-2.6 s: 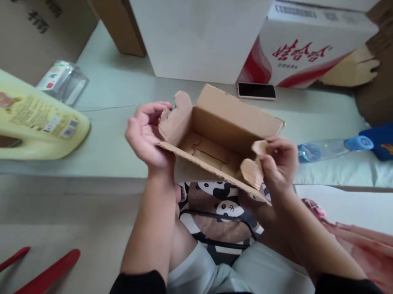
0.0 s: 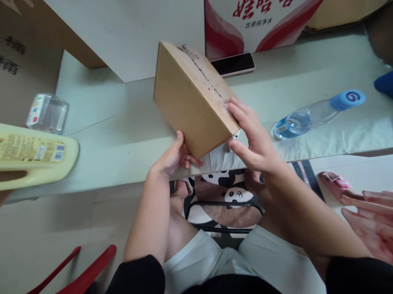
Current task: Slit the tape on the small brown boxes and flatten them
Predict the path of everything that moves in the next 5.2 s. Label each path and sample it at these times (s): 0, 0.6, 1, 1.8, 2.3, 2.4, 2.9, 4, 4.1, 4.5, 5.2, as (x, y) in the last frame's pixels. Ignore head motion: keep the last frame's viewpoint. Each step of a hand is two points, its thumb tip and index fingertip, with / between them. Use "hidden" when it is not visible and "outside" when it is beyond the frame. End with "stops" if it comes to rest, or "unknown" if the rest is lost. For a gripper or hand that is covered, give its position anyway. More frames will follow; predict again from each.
small brown cardboard box: (193, 100) (178, 125) (176, 127) (176, 128) (178, 128) (180, 127) (178, 127) (180, 127) (181, 126) (180, 127) (175, 132)
white utility knife: (238, 133) (238, 133) (238, 133) (246, 121) (293, 111) (282, 130) (250, 154) (246, 157) (256, 158) (280, 160) (232, 125)
left hand: (182, 127)/(201, 145) (157, 126)/(154, 113) (174, 130)/(177, 119) (174, 129)/(176, 118) (175, 128)/(177, 118) (176, 125)/(176, 118) (176, 127)/(177, 118) (171, 131)/(179, 119) (170, 132)/(179, 119) (170, 131)/(178, 118) (169, 128)/(177, 126)
right hand: (227, 146)/(221, 104) (211, 158)/(199, 141) (238, 127)/(235, 120) (244, 127)/(235, 115) (290, 105)/(287, 112) (294, 125)/(278, 130) (231, 152)/(233, 153) (232, 154)/(230, 155) (231, 154)/(229, 156) (252, 151)/(250, 154) (221, 149)/(224, 127)

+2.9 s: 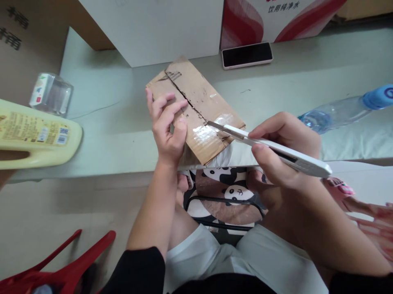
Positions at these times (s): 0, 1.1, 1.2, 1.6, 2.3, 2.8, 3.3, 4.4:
small brown cardboard box: (195, 110) (195, 112) (196, 111) (196, 111) (198, 113) (199, 115) (190, 117) (207, 103)
white utility knife: (270, 149) (265, 151) (277, 153) (307, 156) (243, 120) (245, 127) stops
left hand: (187, 115)/(188, 106) (182, 119)/(191, 107) (181, 120)/(191, 106) (180, 118)/(189, 106) (179, 116)/(187, 115) (180, 115)/(190, 112) (196, 121)/(188, 129) (145, 105)/(156, 105)
right hand: (249, 145)/(251, 146) (248, 147)/(247, 149) (247, 147)/(246, 149) (273, 145)/(272, 148) (229, 144)/(234, 121) (226, 156)/(218, 114) (223, 162)/(210, 125) (238, 136)/(229, 115)

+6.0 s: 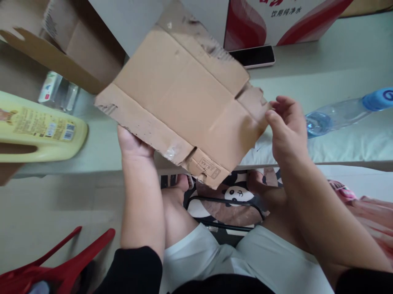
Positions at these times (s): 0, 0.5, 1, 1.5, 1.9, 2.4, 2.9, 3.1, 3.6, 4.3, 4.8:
small brown cardboard box: (184, 96) (206, 99) (307, 21) outside hidden hidden hidden hidden hidden hidden hidden
small brown cardboard box: (71, 42) (71, 42) (71, 42) (71, 42) (71, 42) (71, 42) (71, 42) (71, 51) (173, 129) (224, 130) (226, 136)
left hand: (113, 94)/(138, 89) (105, 106)/(122, 103) (129, 98)/(144, 106) (132, 93)/(151, 106) (139, 95)/(147, 105) (139, 123)/(123, 117) (113, 122)/(98, 115) (106, 126)/(93, 121) (59, 137)/(70, 135) (128, 105)/(177, 111) (190, 100)/(194, 97)
right hand: (264, 111)/(269, 108) (286, 121)/(295, 139) unknown

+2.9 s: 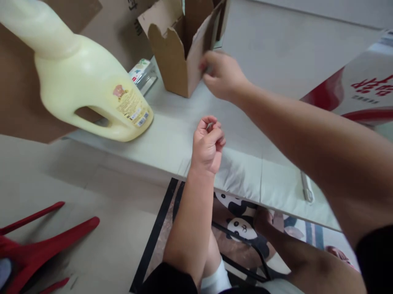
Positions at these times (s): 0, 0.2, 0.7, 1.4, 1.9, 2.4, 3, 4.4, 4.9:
small brown cardboard box: (181, 47) (178, 52) (254, 155) (296, 172) (290, 176) (291, 174) (283, 144) (266, 169) (271, 171)
white utility knife: (306, 185) (306, 185) (306, 185) (306, 185) (306, 185) hidden hidden (316, 172) (337, 168)
left hand: (225, 134)/(213, 122) (217, 134)/(204, 125) (178, 130)/(185, 131) (311, 146)/(302, 152) (307, 144)/(304, 141) (291, 146)/(305, 145) (272, 134)/(267, 134) (290, 145)/(280, 131) unknown
right hand: (209, 78)/(199, 72) (171, 64)/(167, 61) (319, 177)/(321, 200) (356, 213)/outside (386, 234)/(346, 198) (368, 223)/(365, 193) (349, 213)/(324, 177) (318, 186)/(312, 175) (338, 187)/(327, 177)

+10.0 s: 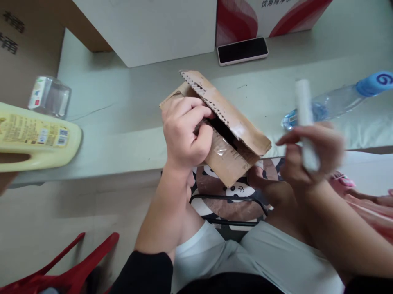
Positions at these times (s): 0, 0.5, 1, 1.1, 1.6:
small brown cardboard box: (218, 129) (200, 125) (193, 116) (197, 114) (214, 101)
white utility knife: (306, 124) (255, 111) (255, 116) stops
left hand: (204, 123)/(211, 125) (181, 93)/(170, 126) (150, 99)/(148, 113) (150, 97)/(150, 114) (164, 103)/(165, 112)
right hand: (291, 147)/(288, 140) (250, 132)/(251, 125) (238, 150)/(229, 133) (241, 152)/(236, 125) (252, 151)/(283, 104)

